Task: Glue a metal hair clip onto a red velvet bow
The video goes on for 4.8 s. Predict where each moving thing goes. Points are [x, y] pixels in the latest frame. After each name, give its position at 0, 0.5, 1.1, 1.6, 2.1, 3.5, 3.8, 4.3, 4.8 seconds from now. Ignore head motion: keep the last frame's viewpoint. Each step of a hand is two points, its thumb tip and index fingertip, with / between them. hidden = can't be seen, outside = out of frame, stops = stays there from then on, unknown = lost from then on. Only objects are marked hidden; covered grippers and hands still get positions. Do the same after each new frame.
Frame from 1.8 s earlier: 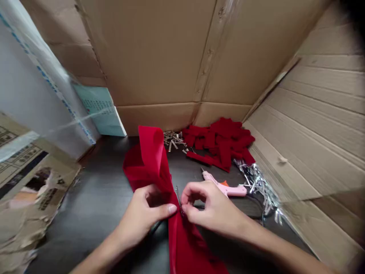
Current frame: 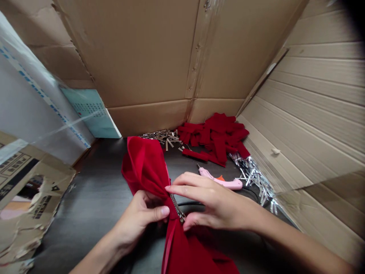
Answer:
red velvet bow: [169, 209] [168, 213] [166, 208] [164, 205] [162, 205] [164, 207] [164, 209] [164, 211] [164, 207]
metal hair clip: [177, 208] [175, 211] [171, 207] [167, 202] [166, 203] [166, 207] [167, 209] [168, 214] [170, 206]
left hand: [173, 210]/[173, 201] [174, 213]/[174, 207] [175, 201]/[176, 200] [173, 205]/[171, 198] [169, 196]/[162, 206] [174, 206]/[167, 207] [174, 207]/[169, 205] [175, 201]/[168, 208] [174, 202]/[170, 203]
right hand: [183, 234]/[164, 192] [180, 241]/[160, 193] [174, 237]/[161, 193] [167, 215]/[172, 213] [167, 215]/[170, 218] [164, 219]/[165, 224] [165, 220]/[164, 228] [164, 228]/[168, 233] [166, 220]/[170, 225]

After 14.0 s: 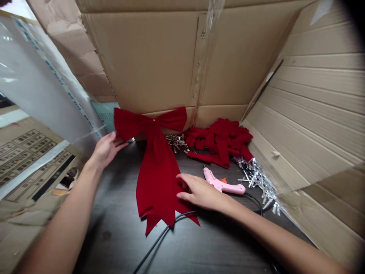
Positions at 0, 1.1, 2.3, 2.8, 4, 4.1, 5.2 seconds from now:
red velvet bow: [155, 141] [172, 148] [166, 171] [168, 179] [177, 182] [171, 179] [161, 173]
left hand: [117, 134]/[124, 133] [158, 146]/[151, 149] unknown
right hand: [179, 196]/[176, 183] [186, 144]/[188, 127] [165, 170]/[160, 164] [161, 187]/[167, 179] [187, 159]/[183, 146] [199, 150]/[192, 139] unknown

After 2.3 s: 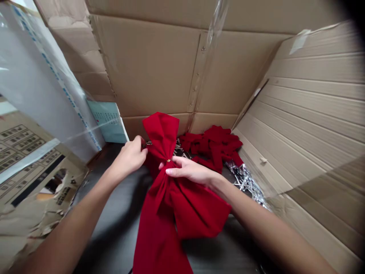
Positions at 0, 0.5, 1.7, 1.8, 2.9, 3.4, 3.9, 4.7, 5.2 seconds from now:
red velvet bow: [167, 174] [166, 182] [175, 185] [170, 182] [160, 176] [160, 175] [160, 173] [161, 180] [162, 182]
red velvet strip: hidden hidden hidden hidden hidden [198, 151] [183, 160] [167, 177] [166, 180]
right hand: [167, 172]/[160, 167] [159, 190]/[165, 182] [186, 162]/[182, 149] [196, 153]/[190, 143] unknown

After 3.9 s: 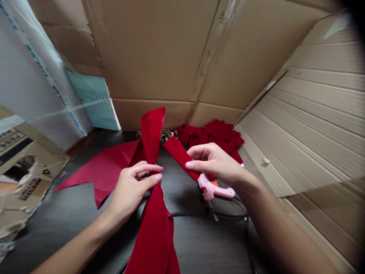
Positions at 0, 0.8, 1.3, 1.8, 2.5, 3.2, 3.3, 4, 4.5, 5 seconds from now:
red velvet bow: [153, 170] [154, 180] [155, 183] [155, 184] [155, 181] [154, 172] [154, 170] [152, 169] [150, 169] [146, 168]
red velvet strip: [182, 158] [161, 177] [160, 180] [158, 179] [159, 179] [168, 163] [169, 161] [167, 169] [169, 163] [163, 163]
left hand: [163, 175]/[162, 170] [169, 181]/[169, 181] [171, 182]/[168, 182] [172, 183]/[167, 181] [169, 179]/[167, 180] [163, 175]/[166, 167] [161, 172]/[164, 162] [166, 177]/[159, 154] [163, 175]/[156, 155] [156, 167]/[152, 156]
right hand: [184, 168]/[185, 168] [159, 182]/[172, 188] [157, 186]/[171, 191] [156, 187]/[170, 191] [156, 184]/[166, 192] [170, 169]/[173, 169] [173, 168]/[175, 165] [177, 170]/[171, 159] [174, 163]/[176, 149] [174, 159]/[177, 157]

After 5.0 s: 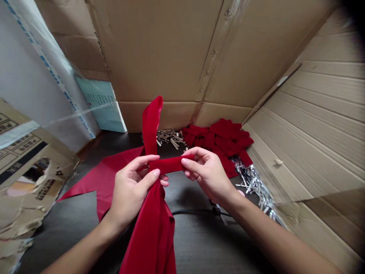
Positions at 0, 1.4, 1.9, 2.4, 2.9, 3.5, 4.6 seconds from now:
red velvet bow: [152, 169] [156, 172] [156, 171] [153, 171] [150, 173] [155, 174] [171, 181]
red velvet strip: [169, 164] [190, 160] [182, 151] [170, 166] [163, 167] [173, 164] [175, 202]
left hand: [162, 169]/[158, 158] [167, 174]/[162, 160] [167, 173]/[162, 160] [163, 166]/[160, 157] [156, 163]/[157, 166] [165, 170]/[165, 175] [177, 188]/[179, 188]
right hand: [181, 160]/[183, 158] [181, 165]/[179, 162] [178, 163]/[179, 166] [169, 182]/[169, 182] [175, 167]/[180, 177] [188, 154]/[189, 157] [173, 179]/[181, 180]

